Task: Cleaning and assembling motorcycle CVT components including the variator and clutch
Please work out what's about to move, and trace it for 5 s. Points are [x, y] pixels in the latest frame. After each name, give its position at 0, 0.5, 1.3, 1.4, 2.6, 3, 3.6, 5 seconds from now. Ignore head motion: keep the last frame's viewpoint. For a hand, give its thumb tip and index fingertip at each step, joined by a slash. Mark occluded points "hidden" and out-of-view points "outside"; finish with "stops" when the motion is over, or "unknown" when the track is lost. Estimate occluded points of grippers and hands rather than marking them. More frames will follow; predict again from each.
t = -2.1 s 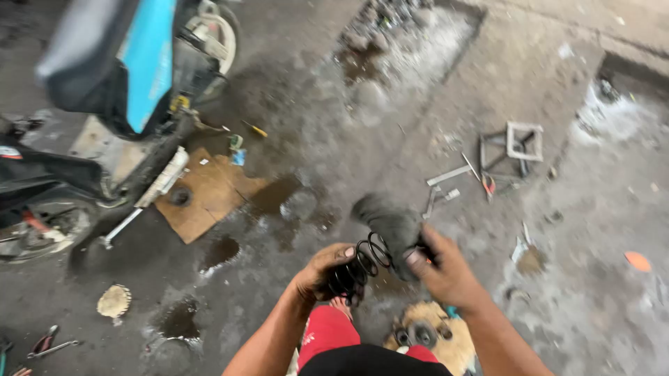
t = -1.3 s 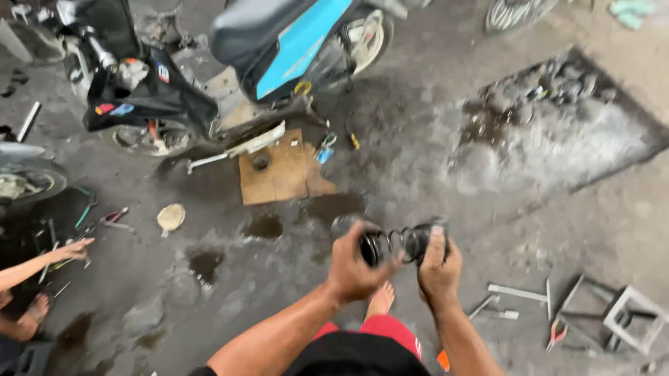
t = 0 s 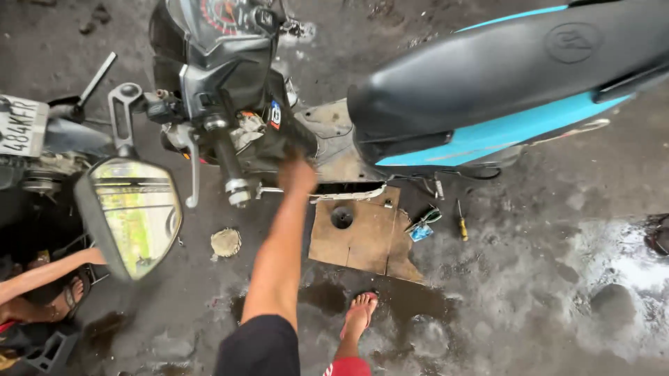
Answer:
black coil spring: hidden hidden [489, 354] [486, 346] outside outside outside outside
black coil spring: hidden hidden hidden [277, 248] outside outside outside outside
dirty dark green rag: hidden hidden outside [482, 374] outside outside outside outside
crumpled black and green plastic wrapper: hidden hidden [263, 240] [286, 265] outside outside outside [37, 359]
left hand: [310, 168]/[301, 160] [268, 185]/[256, 171] [265, 222]/[256, 213] [289, 247]/[285, 235] outside outside outside [46, 323]/[6, 323]
right hand: [374, 305]/[372, 295] [368, 307]/[365, 296] [499, 370]/[489, 364] [500, 364]/[487, 352] outside outside outside outside

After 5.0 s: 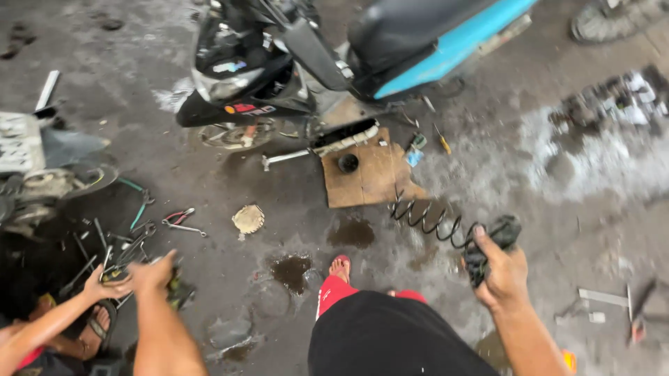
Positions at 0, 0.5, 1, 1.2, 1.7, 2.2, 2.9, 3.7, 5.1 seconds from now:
black coil spring: [434, 221] [436, 221] [442, 222] [459, 244] outside outside outside outside outside
dirty dark green rag: [491, 245] [497, 246] [498, 251] [516, 281] outside outside outside outside outside
crumpled black and green plastic wrapper: [176, 287] [228, 274] [282, 260] [304, 255] [499, 343] outside outside outside outside
right hand: [477, 230]/[484, 241] [477, 228]/[482, 237] [481, 235]/[487, 244] [504, 263]/[505, 277] outside outside outside outside outside

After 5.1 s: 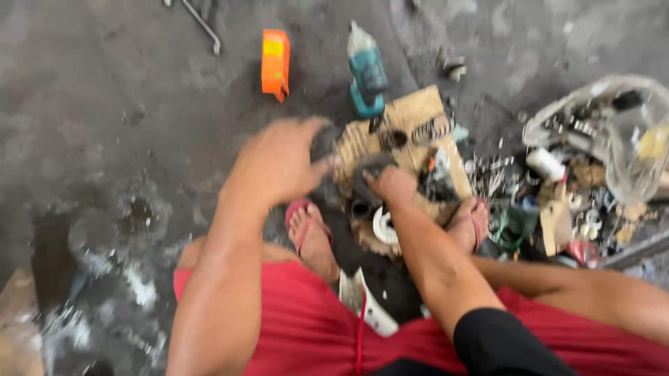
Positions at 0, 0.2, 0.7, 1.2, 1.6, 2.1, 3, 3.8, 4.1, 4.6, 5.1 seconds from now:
dirty dark green rag: [325, 148] [317, 127] [388, 181] [402, 176] [456, 150] [433, 128] [442, 118] [399, 147] [452, 118] outside [326, 125]
steel CVT driven pulley: [373, 175] [374, 175] [375, 131] [373, 137] [380, 88] [369, 80] [384, 99] [375, 117] [365, 121] [295, 59] [263, 74]
left hand: [332, 162]/[326, 124] [323, 144]/[320, 114] [368, 165]/[339, 135] [364, 149]/[351, 133] [361, 125]/[372, 108] [347, 119]/[330, 81] [360, 143]/[340, 108] [378, 139]/[355, 126] [360, 140]/[337, 107] [165, 70]/[288, 6] [146, 75]/[224, 33]
right hand: [365, 176]/[389, 180] [366, 172]/[387, 181] [381, 148]/[386, 147] [410, 134]/[411, 143] [485, 123]/[463, 143] [468, 116]/[452, 134] [436, 93]/[427, 88] [386, 161]/[387, 129] [490, 82]/[498, 77] outside [328, 186]/[310, 136]

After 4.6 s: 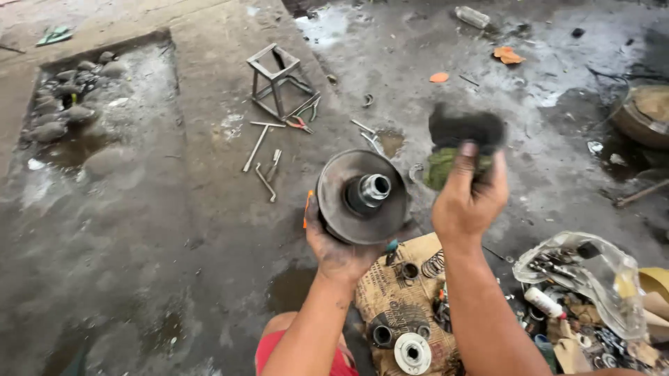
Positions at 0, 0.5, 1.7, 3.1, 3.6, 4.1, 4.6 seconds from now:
dirty dark green rag: [462, 146] [375, 226] [430, 211] [431, 232] [383, 188] [397, 173] [388, 181]
steel CVT driven pulley: [362, 196] [348, 201] [384, 213] [402, 234] [390, 230] [370, 222] [387, 235]
left hand: [311, 196]/[359, 176] [301, 198]/[337, 184] [385, 199]/[385, 192] [389, 243]/[405, 197] [336, 207]/[371, 189] [326, 209]/[359, 187] [346, 198]/[398, 190]
right hand: [465, 147]/[460, 140] [376, 259]/[365, 233] [400, 216]/[398, 197] [401, 271]/[427, 240] [408, 205]/[386, 206] [392, 204]/[383, 185] [398, 204]/[379, 197]

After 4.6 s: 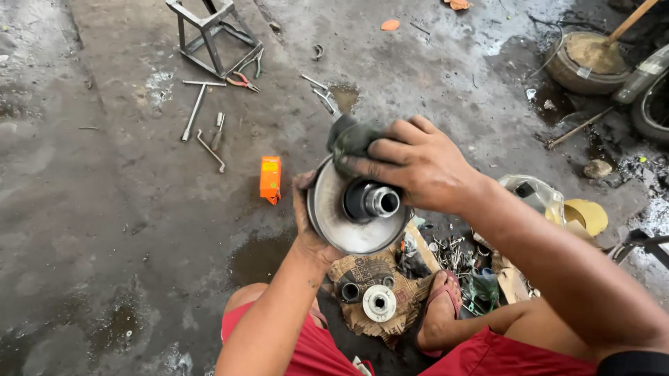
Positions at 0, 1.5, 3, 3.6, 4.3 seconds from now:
dirty dark green rag: [355, 143] [334, 180] [329, 102] [395, 107] [397, 119]
steel CVT driven pulley: [358, 203] [307, 160] [279, 157] [312, 164] [325, 175]
left hand: [309, 167]/[365, 152] [306, 162]/[308, 139] [242, 163]/[275, 134] [298, 175]/[302, 134] [296, 176]/[308, 145]
right hand: [368, 169]/[346, 163] [322, 200]/[321, 191] [339, 126]/[332, 130] [355, 158]/[351, 154] [401, 134]/[414, 121]

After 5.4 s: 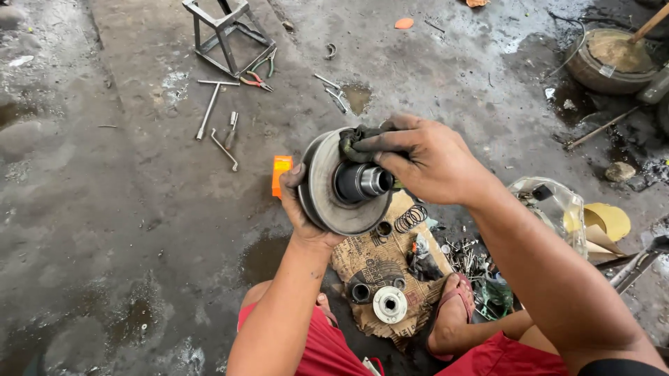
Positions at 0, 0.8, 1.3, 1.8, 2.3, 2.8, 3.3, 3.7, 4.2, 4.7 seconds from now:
dirty dark green rag: [363, 143] [357, 152] [369, 176] [355, 148] [364, 241] [430, 205] [388, 238] [385, 276] [476, 181] [360, 195]
steel CVT driven pulley: [347, 182] [344, 184] [338, 180] [347, 186] [353, 187] [372, 191] [366, 190] [383, 188] [361, 182] [342, 181]
left hand: [299, 167]/[338, 142] [311, 155]/[354, 137] [313, 156]/[346, 160] [311, 154]/[347, 138] [350, 193]/[363, 159] [357, 203]/[370, 138] [345, 200]/[358, 136] [383, 229]/[374, 147] [307, 174]/[337, 148] [312, 171]/[339, 157]
right hand: [378, 155]/[358, 145] [351, 202]/[338, 153] [380, 252]/[383, 229] [380, 154]/[366, 156] [380, 219]/[375, 223] [430, 203]/[431, 182] [388, 229]/[389, 235] [381, 233]/[369, 230] [503, 173]/[525, 156] [367, 232]/[373, 229]

